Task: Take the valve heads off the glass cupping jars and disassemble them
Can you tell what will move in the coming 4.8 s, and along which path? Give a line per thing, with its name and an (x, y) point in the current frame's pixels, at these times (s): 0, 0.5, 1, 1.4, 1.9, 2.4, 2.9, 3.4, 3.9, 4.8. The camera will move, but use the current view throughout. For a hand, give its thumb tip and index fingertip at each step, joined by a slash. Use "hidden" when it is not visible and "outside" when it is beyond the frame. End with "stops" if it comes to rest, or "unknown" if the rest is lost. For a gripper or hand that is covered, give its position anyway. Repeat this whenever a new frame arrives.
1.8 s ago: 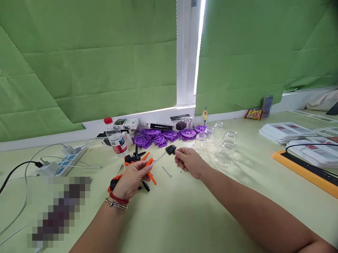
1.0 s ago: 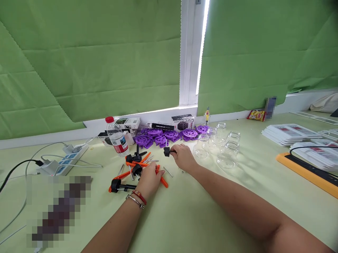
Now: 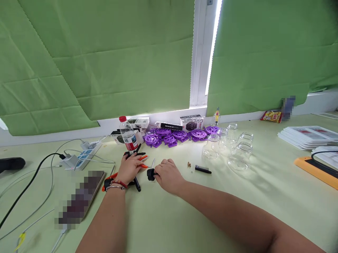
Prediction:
black valve head with metal spout: (151, 174) (146, 177) (142, 176) (139, 175) stops
black valve head with metal spout: (141, 162) (138, 159) (170, 162) (182, 167) (167, 163) (174, 166) (177, 168) (181, 160) (182, 164) (183, 166)
bent orange lever: (143, 166) (132, 154) (161, 158) (178, 165) (173, 157) (183, 157) (186, 160) (184, 156) hidden hidden
black plastic pump tube: (137, 185) (138, 172) (163, 181) (181, 189) (182, 178) (193, 176) (189, 177) stops
left hand: (142, 166)/(146, 166) (135, 152)/(138, 151) (163, 158)/(161, 156) (186, 175)/(177, 155) (173, 164)/(168, 154) (185, 170)/(172, 158) (191, 178)/(176, 157) (197, 190)/(179, 152) (193, 184)/(184, 155) (193, 181)/(185, 159)
right hand: (156, 177)/(157, 177) (152, 181)/(154, 181) (171, 159)/(171, 161) (186, 168)/(187, 167) (184, 186)/(183, 190) (195, 179)/(201, 186) (192, 181)/(197, 190) (194, 179)/(191, 191) (190, 177)/(187, 187) (197, 182)/(187, 175)

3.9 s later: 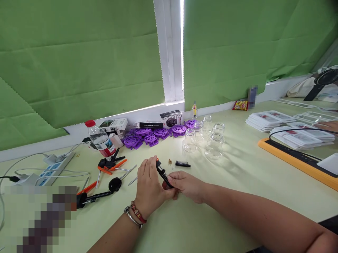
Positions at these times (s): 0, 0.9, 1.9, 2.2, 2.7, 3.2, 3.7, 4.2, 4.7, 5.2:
black valve head with metal spout: (158, 165) (162, 165) (151, 163) (152, 163) (152, 163) (153, 165) (154, 169) (155, 172) stops
bent orange lever: hidden hidden (150, 158) (151, 158) (150, 158) (149, 163) (147, 168) stops
black plastic pump tube: (166, 180) (168, 176) (163, 179) (164, 179) (163, 179) (167, 177) (180, 170) (178, 174) (180, 168) (182, 170)
left hand: (171, 183)/(158, 156) (173, 179)/(164, 158) (170, 184)/(158, 162) (170, 185)/(158, 161) (170, 185)/(158, 162) (170, 182)/(162, 167) (171, 179)/(171, 170) (169, 170)/(177, 177) (167, 173)/(169, 172) (164, 172)/(165, 169)
right hand: (165, 177)/(165, 187) (176, 179)/(166, 175) (174, 165)/(165, 163) (176, 169)/(166, 166) (184, 175)/(172, 173) (172, 182)/(179, 189) (184, 174)/(183, 173) (177, 173)/(176, 177) (183, 159)/(183, 167) (185, 171)/(181, 169)

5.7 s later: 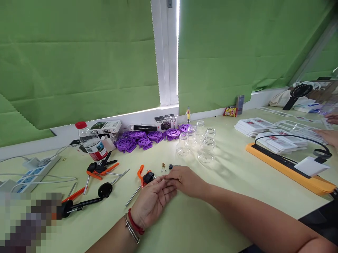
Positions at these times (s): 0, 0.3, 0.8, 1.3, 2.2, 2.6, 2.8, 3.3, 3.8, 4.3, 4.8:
small metal coil spring: (166, 181) (174, 163) (176, 164) (174, 161) (175, 161) (179, 162) (180, 163) (184, 164) (183, 166) stops
right hand: (170, 179)/(165, 182) (176, 163)/(171, 163) (178, 163)/(173, 166) (177, 160)/(170, 160) (174, 164)/(171, 161) (175, 159)/(173, 155) (181, 157)/(178, 155) (188, 159)/(184, 158) (190, 168)/(184, 167) (188, 166)/(185, 168) (186, 164)/(182, 164)

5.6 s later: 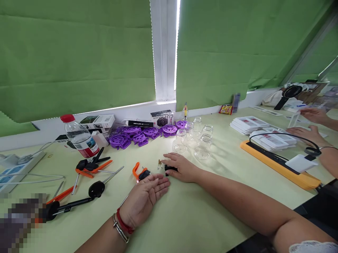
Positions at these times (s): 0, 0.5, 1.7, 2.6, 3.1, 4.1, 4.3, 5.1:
black valve head with metal spout: (144, 175) (144, 175) (141, 183) (122, 170) (136, 174) (125, 183) (107, 179) (106, 183)
black valve head with metal spout and tube: (51, 211) (51, 211) (51, 211) (51, 211) (51, 211) (51, 211) (51, 211) (92, 201)
bent orange lever: (135, 170) (135, 170) (136, 172) (118, 189) (133, 191) (132, 172) stops
bent orange lever: (62, 195) (62, 195) (62, 195) (62, 195) (62, 195) (62, 195) (62, 195) (102, 185)
left hand: (160, 179)/(163, 175) (161, 180)/(163, 177) (141, 188)/(147, 185) (129, 176)/(129, 169) (140, 181)/(140, 169) (135, 173)/(129, 166) (117, 173)/(113, 174) unknown
right hand: (168, 171)/(162, 162) (168, 167)/(163, 159) (145, 180)/(149, 177) (145, 179)/(143, 181) (145, 170)/(146, 174) (143, 189)/(138, 177) (145, 189)/(139, 178) (147, 190)/(141, 189)

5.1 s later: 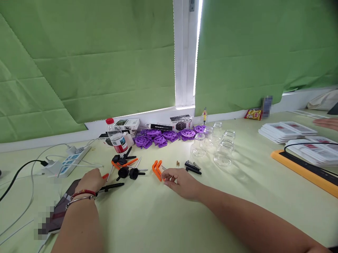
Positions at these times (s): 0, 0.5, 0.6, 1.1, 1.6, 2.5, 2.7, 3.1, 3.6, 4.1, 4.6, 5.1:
black valve head with metal spout and tube: (127, 184) (151, 180) (154, 179) (167, 161) (164, 163) (170, 175) (170, 175) (170, 177) (165, 169) (166, 173) (169, 173) (170, 173)
bent orange lever: (133, 173) (157, 169) (161, 168) (177, 158) (164, 171) hidden hidden hidden (164, 176) hidden hidden hidden
right hand: (167, 183)/(162, 182) (162, 185)/(161, 183) (163, 188)/(169, 195) (177, 180)/(178, 186) (175, 183)/(168, 189) (173, 181)/(174, 190) (173, 181)/(174, 190) (172, 182)/(175, 190) (174, 179)/(180, 188) (174, 181)/(179, 189) (173, 182)/(179, 186) (175, 182)/(177, 182)

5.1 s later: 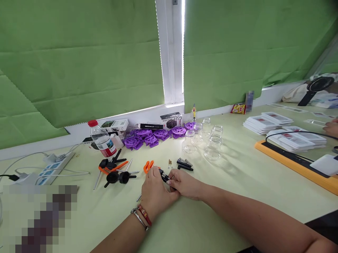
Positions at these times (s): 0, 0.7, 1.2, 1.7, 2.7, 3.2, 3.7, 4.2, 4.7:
black valve head with metal spout and tube: (161, 174) (162, 175) (157, 170) (165, 175) (165, 174) (164, 174) (164, 174) (153, 169) (156, 172)
left hand: (172, 187)/(161, 169) (170, 178)/(162, 174) (172, 182)/(156, 163) (174, 185)/(161, 163) (176, 182)/(162, 163) (177, 182)/(162, 163) (178, 183)/(162, 164) (171, 187)/(157, 161) (173, 190)/(163, 176)
right hand: (167, 182)/(169, 182) (177, 178)/(173, 179) (174, 186)/(174, 186) (173, 186)/(172, 185) (174, 179)/(171, 177) (175, 178)/(169, 180) (177, 176)/(171, 178) (178, 183)/(179, 189) (173, 189)/(180, 194)

